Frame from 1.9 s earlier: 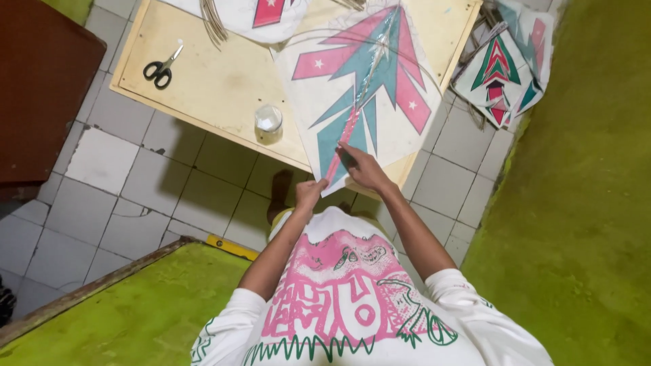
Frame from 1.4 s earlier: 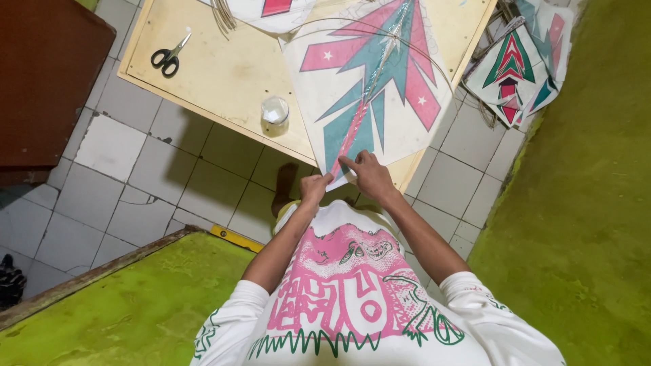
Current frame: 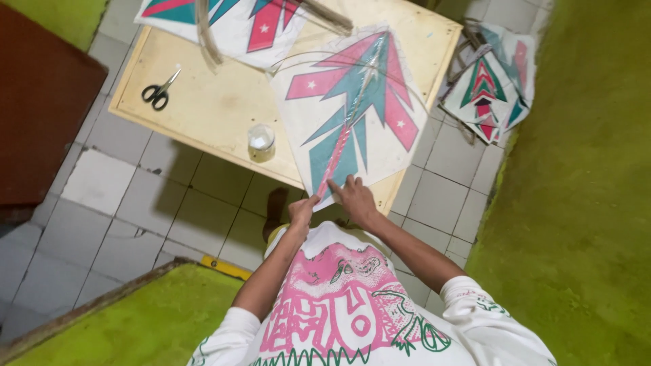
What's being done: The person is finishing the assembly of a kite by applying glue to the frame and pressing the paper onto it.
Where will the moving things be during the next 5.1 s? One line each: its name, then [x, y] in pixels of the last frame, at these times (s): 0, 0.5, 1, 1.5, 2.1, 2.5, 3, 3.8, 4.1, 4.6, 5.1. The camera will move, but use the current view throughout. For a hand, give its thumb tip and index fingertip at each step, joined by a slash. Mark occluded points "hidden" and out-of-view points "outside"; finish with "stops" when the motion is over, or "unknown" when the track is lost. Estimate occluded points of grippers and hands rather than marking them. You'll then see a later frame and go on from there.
left hand: [319, 198]/[317, 203] [318, 200]/[316, 207] [313, 198]/[304, 201] [246, 182]/[240, 169] [255, 161]/[257, 129] [259, 162]/[258, 130] [266, 167]/[247, 137] [316, 194]/[312, 199] [320, 199]/[317, 202] stops
right hand: [345, 195]/[326, 179] [344, 196]/[328, 174] [279, 164]/[270, 148] [257, 156]/[264, 146] [258, 157]/[267, 150] [258, 157]/[265, 150] [269, 155]/[284, 143] [335, 187]/[337, 165] [328, 197]/[324, 175] [328, 202]/[322, 186] [338, 194]/[322, 186]

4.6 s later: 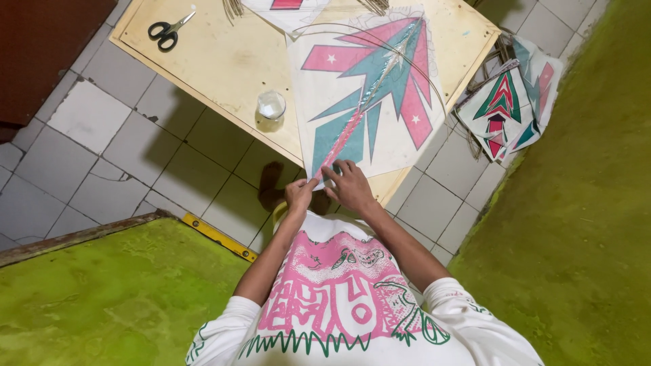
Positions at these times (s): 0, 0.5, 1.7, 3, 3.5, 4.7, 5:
left hand: [317, 181]/[313, 184] [318, 181]/[314, 184] [318, 179]/[315, 185] [315, 181]/[314, 184] [314, 180]/[311, 182] [315, 184]/[312, 185] [298, 175]/[278, 164]
right hand: [324, 187]/[322, 169] [336, 181]/[322, 169] [337, 188]/[323, 173] [342, 189]/[323, 173] [349, 181]/[330, 160] [360, 166]/[349, 139] [367, 151]/[363, 124]

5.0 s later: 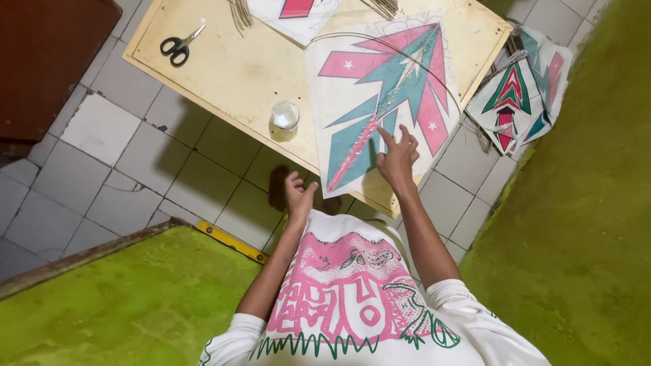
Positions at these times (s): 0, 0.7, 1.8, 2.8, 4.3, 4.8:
left hand: [316, 184]/[295, 174] [280, 134]/[272, 107] [302, 169]/[283, 157] [332, 186]/[325, 183] [331, 183]/[315, 183] [332, 183]/[316, 184]
right hand: [383, 158]/[379, 131] [282, 136]/[284, 119] [367, 178]/[357, 160] [355, 200]/[334, 178] [361, 195]/[340, 184] [371, 184]/[353, 164]

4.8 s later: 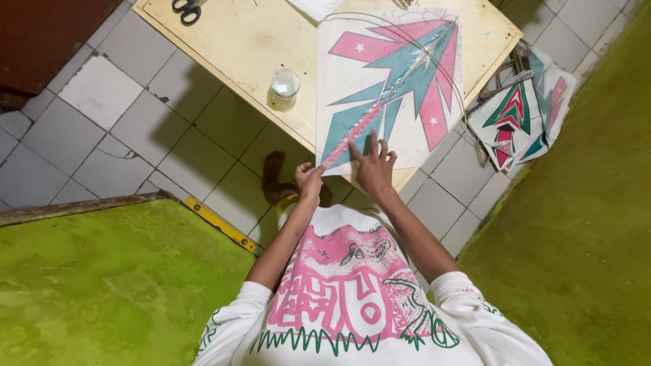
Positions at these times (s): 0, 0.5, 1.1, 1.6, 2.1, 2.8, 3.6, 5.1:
right hand: [365, 168]/[349, 146] [366, 166]/[346, 148] [377, 152]/[358, 129] [382, 145]/[368, 120] [386, 137]/[371, 118] [384, 146]/[373, 120] [367, 159]/[349, 135] [384, 159]/[364, 132]

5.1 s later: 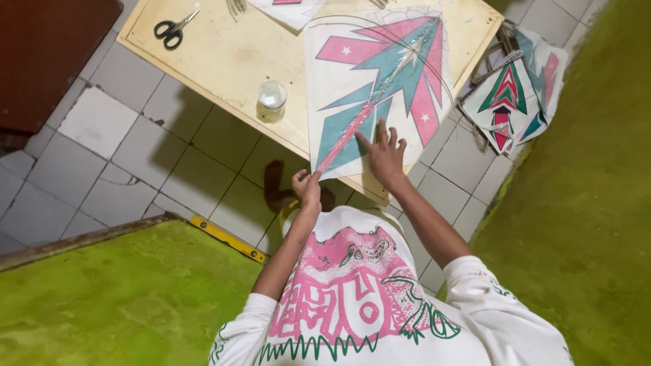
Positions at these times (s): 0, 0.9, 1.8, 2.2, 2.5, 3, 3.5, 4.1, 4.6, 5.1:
white diamond paper kite with pink and teal print and bamboo frame: [377, 91] [377, 90] [377, 90] [374, 92] [375, 93] [372, 91] [370, 94] [374, 106] [380, 106] [379, 110]
left hand: [321, 170]/[305, 171] [296, 151]/[285, 145] [245, 85]/[239, 75] [246, 92]/[238, 79] [243, 85]/[234, 74] [326, 141]/[337, 135] [355, 131]/[362, 121] [406, 83]/[408, 62] [398, 93]/[405, 66] [401, 90]/[410, 64]
right hand: [379, 158]/[355, 134] [346, 146]/[348, 145] [338, 144]/[343, 143] [321, 161]/[321, 170] [320, 160]/[322, 173] [319, 163]/[323, 168] [329, 154]/[335, 157] [329, 170]/[335, 170] [388, 189]/[377, 162] [344, 190]/[343, 190]

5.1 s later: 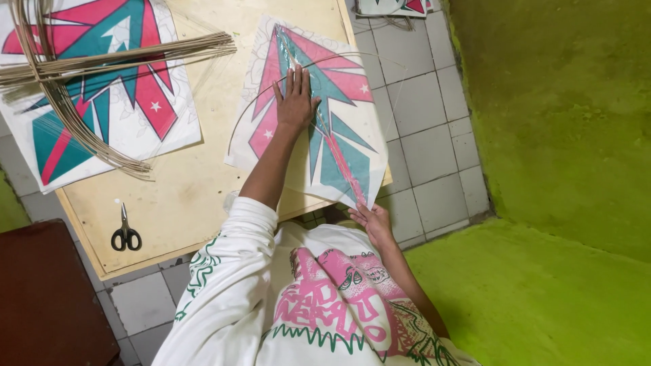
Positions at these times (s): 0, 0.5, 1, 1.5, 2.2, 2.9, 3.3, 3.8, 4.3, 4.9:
white diamond paper kite with pink and teal print and bamboo frame: [318, 119] [319, 121] [319, 121] [318, 122] [321, 133] [332, 135] [288, 123] [222, 136] [307, 120] [309, 121]
left hand: [320, 95]/[305, 69] [320, 96]/[306, 69] [330, 103]/[310, 71] [310, 229]/[320, 233] [313, 187]/[322, 182] [272, 167]/[277, 157] [262, 126]/[263, 110] [253, 64]/[241, 39] [336, 64]/[319, 40] [330, 112]/[316, 87]
right hand: [357, 205]/[356, 202] [361, 217]/[357, 216] [356, 206]/[357, 202] [357, 209]/[357, 208] [349, 224]/[350, 221] [348, 239]/[352, 232] [340, 234]/[342, 230] [328, 229]/[311, 223] [329, 223]/[321, 217] [355, 214]/[360, 208]

